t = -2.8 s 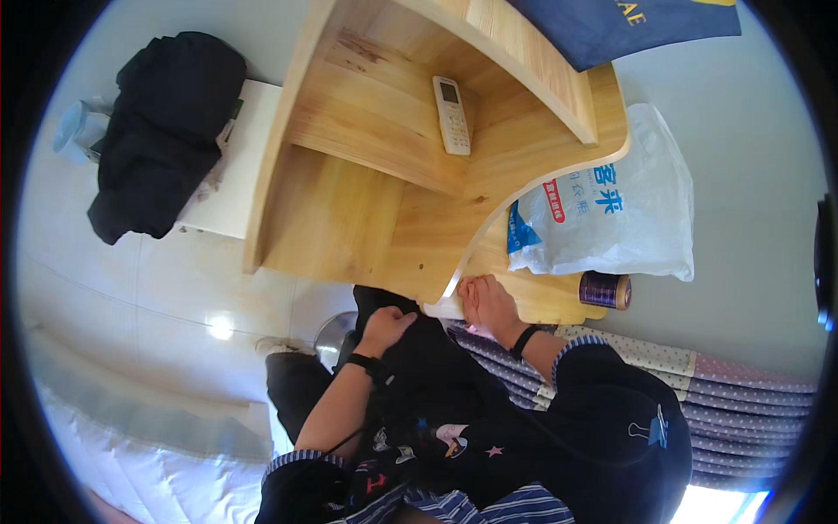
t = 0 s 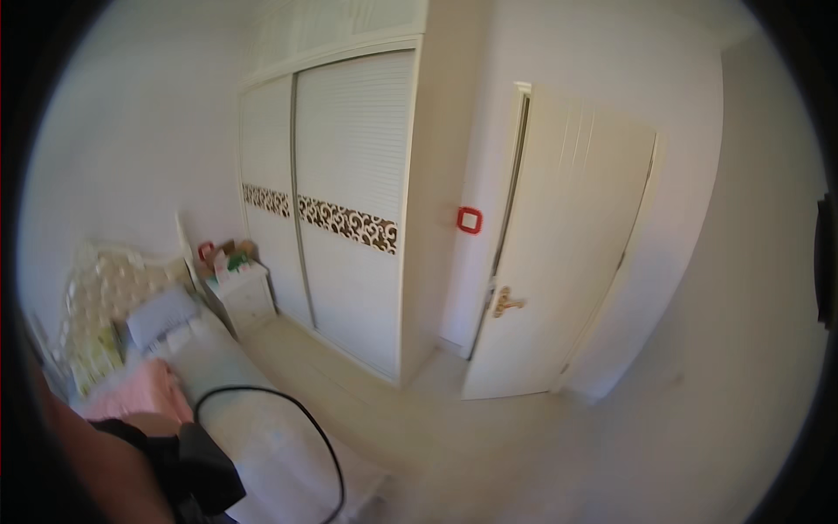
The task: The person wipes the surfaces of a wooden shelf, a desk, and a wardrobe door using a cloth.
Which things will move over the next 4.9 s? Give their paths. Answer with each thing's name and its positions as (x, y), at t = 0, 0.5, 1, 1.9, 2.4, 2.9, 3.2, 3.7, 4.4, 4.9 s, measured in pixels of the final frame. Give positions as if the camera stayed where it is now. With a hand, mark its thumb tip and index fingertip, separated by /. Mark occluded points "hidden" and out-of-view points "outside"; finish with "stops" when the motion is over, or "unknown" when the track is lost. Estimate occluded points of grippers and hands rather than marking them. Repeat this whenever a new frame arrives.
orange cleaning cloth: hidden hidden (487, 370) (463, 185) (425, 227) (446, 266) (447, 233) (427, 239) (453, 230) (420, 236)
left hand: (142, 449)/(112, 387) (353, 231)/(332, 213) (371, 206)/(366, 206) (406, 228)/(399, 228) (403, 228)/(395, 228) (407, 222)/(404, 226) (402, 227)/(398, 230) (414, 223)/(408, 228) (401, 235)/(397, 230) (393, 236)/(395, 226)
right hand: outside (526, 446)/(521, 447) (480, 360)/(487, 357) (460, 180)/(464, 176) (420, 233)/(424, 226) (450, 252)/(441, 256) (453, 211)/(447, 215) (419, 244)/(422, 234) (444, 225)/(443, 229) (410, 236)/(414, 232)

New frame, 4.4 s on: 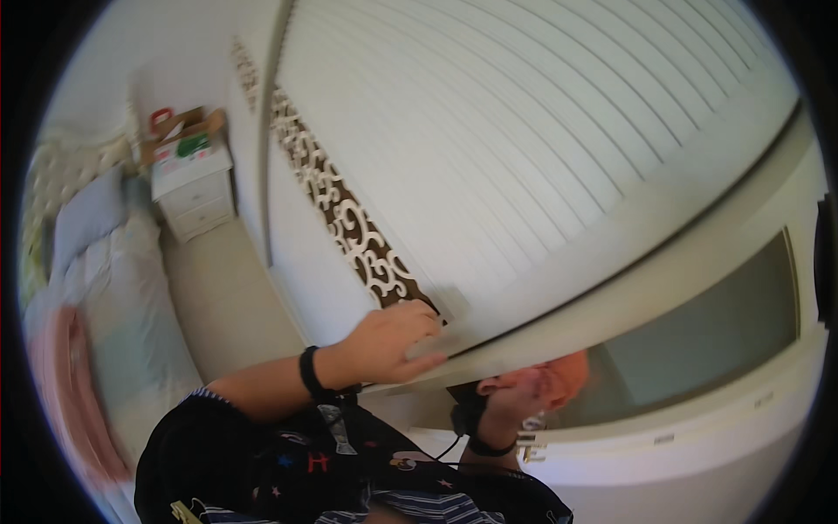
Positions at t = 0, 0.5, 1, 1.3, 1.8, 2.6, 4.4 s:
orange cleaning cloth: (550, 380) (480, 386) (469, 248) (441, 245) (368, 234) (634, 481) (686, 449)
cream door with gold handle: (681, 417) (681, 417) (681, 417) (681, 417) (681, 417) (681, 417) (701, 414)
white sliding wardrobe door with patterned band: (360, 236) (334, 209) (342, 230) (334, 208) (340, 205) hidden hidden
left hand: (438, 359)/(436, 333) (417, 358)/(436, 329) (318, 280)/(323, 264) (284, 271)/(287, 262) (289, 285)/(288, 282) (422, 334)/(417, 260) (622, 424)/(636, 405)
right hand: (541, 362)/(534, 343) (460, 364)/(473, 360) (455, 245)/(458, 233) (413, 227)/(449, 223) (339, 230)/(346, 214) (627, 471)/(633, 469) (663, 417)/(677, 415)

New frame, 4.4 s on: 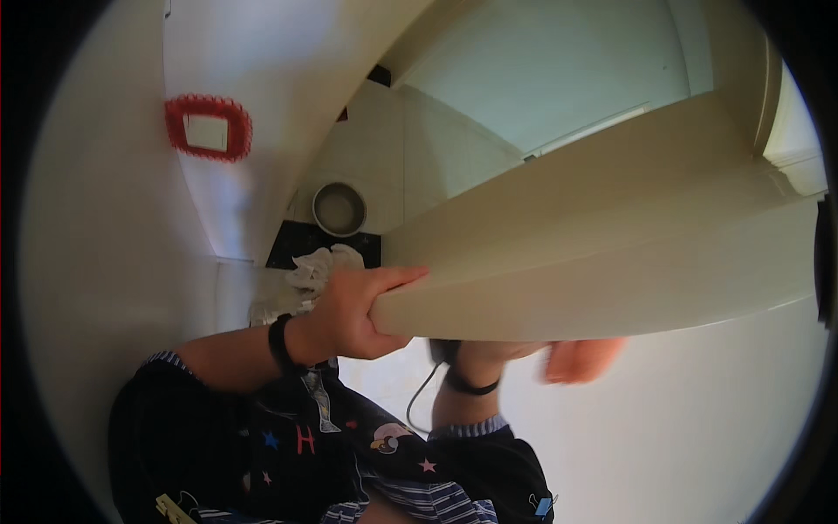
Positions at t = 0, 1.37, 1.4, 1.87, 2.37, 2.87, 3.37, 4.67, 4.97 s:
orange cleaning cloth: (581, 359) (703, 158) (705, 153) (393, 231) (641, 86) (371, 248) (594, 101) (457, 183) (374, 264)
cream door with gold handle: (602, 269) (534, 129) (540, 135) (521, 135) (492, 138) (495, 141) (456, 121) (414, 124) (419, 142)
left hand: (410, 321)/(421, 269) (371, 167)/(378, 135) (373, 168)/(381, 135) (365, 156)/(371, 128) (357, 155)/(361, 129) (345, 153)/(353, 127) (335, 155)/(339, 127) (326, 177)/(326, 146) (322, 178)/(320, 149)
right hand: (498, 278)/(537, 264) (718, 144)/(699, 159) (723, 133)/(704, 151) (385, 235)/(397, 229) (614, 100)/(633, 87) (382, 244)/(381, 244) (628, 84)/(605, 74) (464, 179)/(469, 168) (381, 247)/(382, 241)

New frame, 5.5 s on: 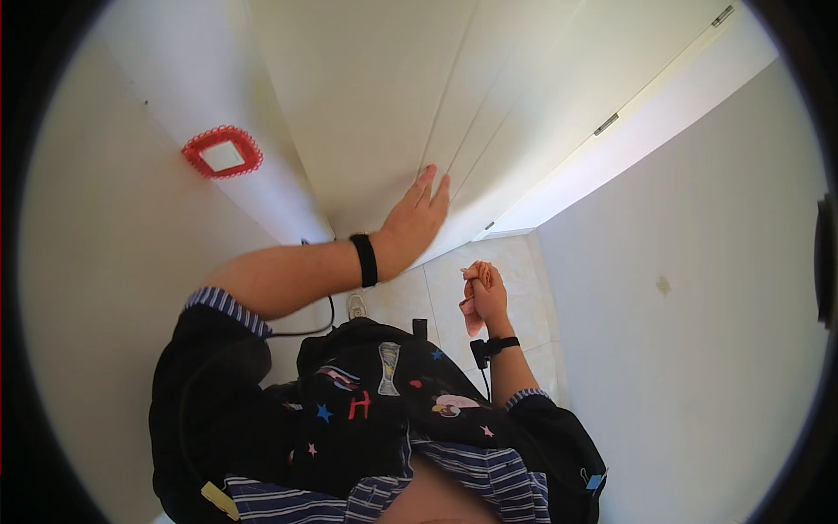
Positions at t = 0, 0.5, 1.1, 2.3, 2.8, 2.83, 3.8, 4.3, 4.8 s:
orange cleaning cloth: (471, 295) (490, 357) (486, 361) (499, 360) (497, 358) (497, 358) (498, 355) (482, 342) (460, 321)
cream door with gold handle: (465, 111) (459, 168) (457, 159) (474, 124) (475, 127) (472, 127) (470, 134) (441, 118) (488, 40)
left hand: (431, 219)/(441, 198) (365, 258)/(357, 232) (369, 239)/(378, 202) (362, 177)/(313, 165) (332, 201)/(319, 184) (331, 203)/(319, 186) (344, 235)/(333, 228) (338, 248)/(336, 242) (256, 235)/(255, 229)
right hand: (476, 274)/(478, 263) (491, 330)/(490, 324) (486, 341)/(487, 335) (500, 351)/(500, 351) (497, 350)/(498, 352) (497, 349)/(498, 352) (494, 350)/(493, 352) (480, 332)/(481, 330) (454, 296)/(453, 292)

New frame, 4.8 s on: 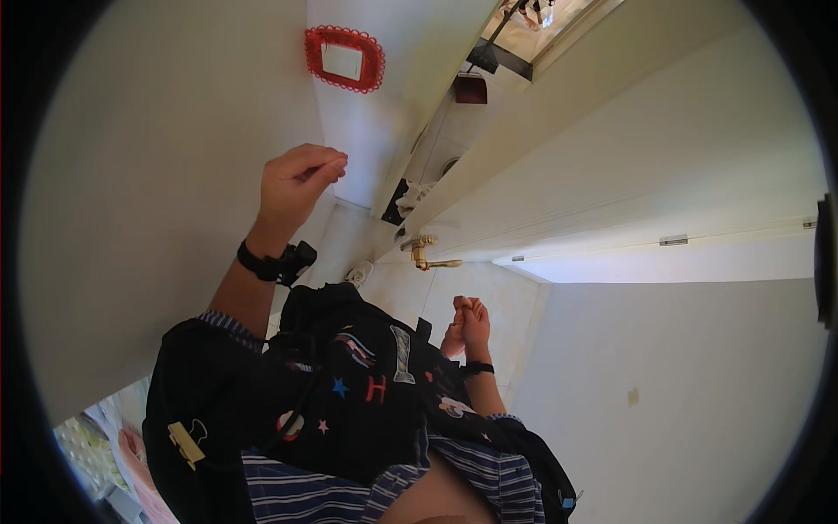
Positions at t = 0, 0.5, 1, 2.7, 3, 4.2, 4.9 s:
orange cleaning cloth: (456, 327) (455, 328) (450, 349) (786, 189) (538, 176) (745, 54) (643, 163)
cream door with gold handle: (602, 177) (602, 177) (602, 177) (639, 153) (664, 142) (654, 115) (553, 99)
left hand: (342, 165)/(344, 158) (535, 137)/(525, 136) (623, 70)/(629, 41) (490, 215)/(505, 206) (478, 213)/(526, 184) (482, 148)/(507, 110) (493, 93)/(462, 86)
right hand: (463, 304)/(464, 300) (460, 318)/(459, 318) (461, 344)/(462, 342) unknown

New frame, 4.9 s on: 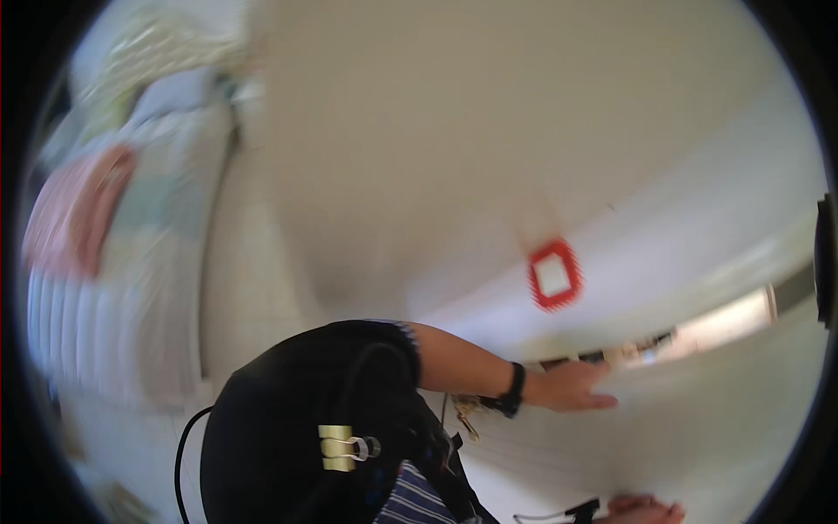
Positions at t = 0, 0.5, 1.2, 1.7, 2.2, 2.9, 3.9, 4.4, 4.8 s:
orange cleaning cloth: (638, 504) (544, 475) (438, 229) (166, 269) (102, 284) (82, 388) hidden hidden hidden
cream door with gold handle: (642, 432) (617, 368) stops
left hand: (612, 401)/(596, 377) (452, 409)/(448, 412) (184, 446)/(184, 452) (148, 433)/(156, 438) (176, 489)/(190, 493) unknown
right hand: (677, 504)/(673, 498) (550, 460)/(563, 458) (448, 191)/(465, 179) (283, 286)/(285, 284) (92, 281)/(94, 284) (70, 375)/(77, 387) unknown

